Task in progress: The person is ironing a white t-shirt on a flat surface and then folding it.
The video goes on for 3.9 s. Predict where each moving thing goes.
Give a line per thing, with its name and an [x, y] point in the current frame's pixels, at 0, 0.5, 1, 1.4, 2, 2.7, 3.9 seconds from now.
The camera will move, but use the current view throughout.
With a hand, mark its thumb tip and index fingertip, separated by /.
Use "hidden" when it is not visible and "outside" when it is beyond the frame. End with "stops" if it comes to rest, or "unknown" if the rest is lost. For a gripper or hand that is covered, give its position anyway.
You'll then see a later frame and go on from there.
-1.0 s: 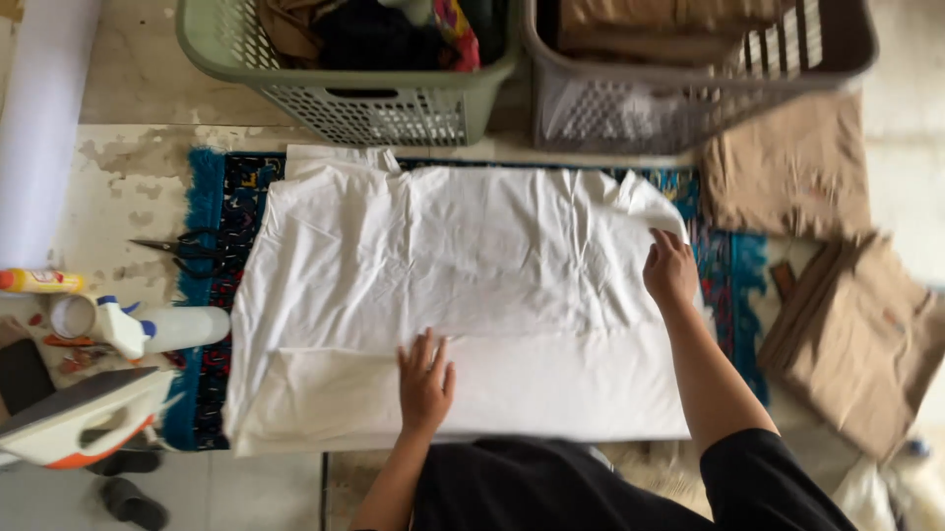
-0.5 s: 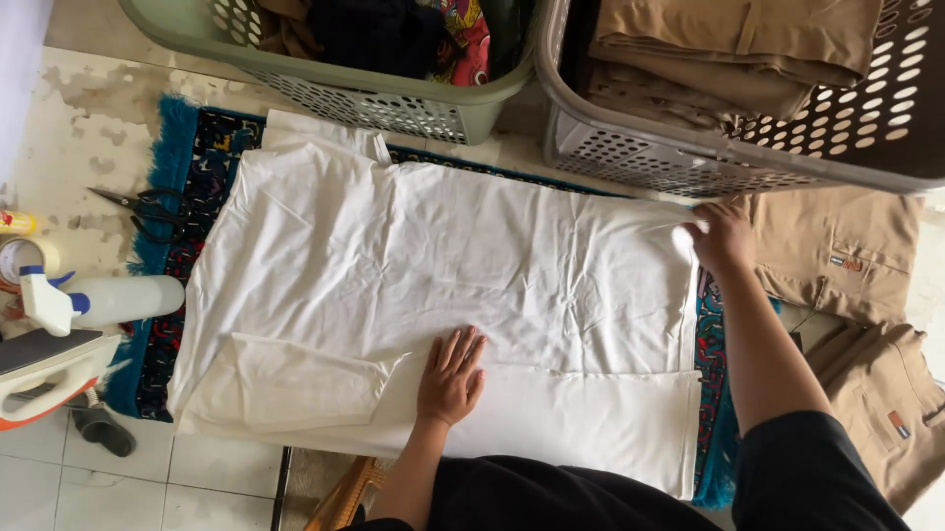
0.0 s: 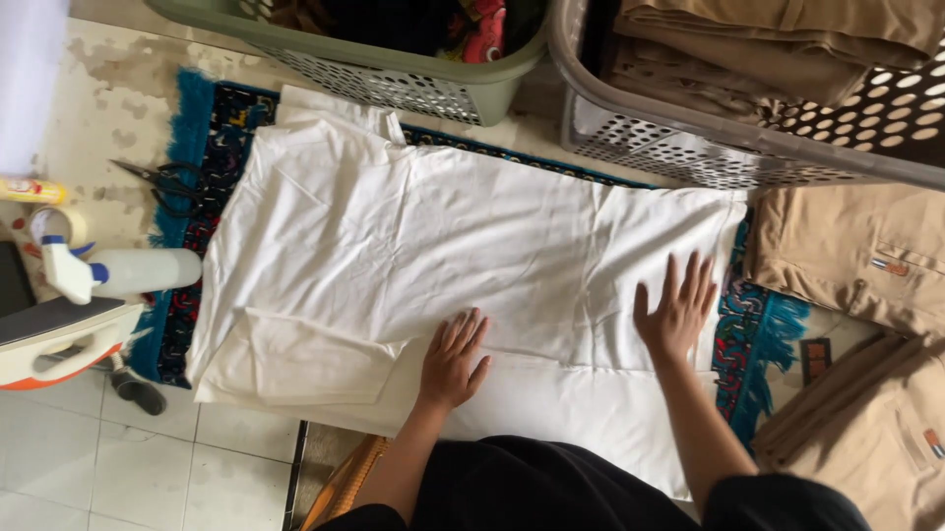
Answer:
white t-shirt: [458, 292] [470, 298] [456, 288] [450, 277] [458, 275] [465, 284] [462, 317]
left hand: [485, 352]/[486, 316] [347, 253]/[324, 225] [421, 283]/[432, 253] [270, 192]/[255, 161] [341, 159]/[326, 126] [423, 186]/[422, 151] [276, 339]/[268, 329]
right hand: [648, 284]/[678, 253] [647, 312]/[676, 281] [508, 295]/[518, 261] [630, 287]/[661, 263] [648, 215]/[682, 197] [601, 232]/[619, 199] [653, 298]/[695, 282]

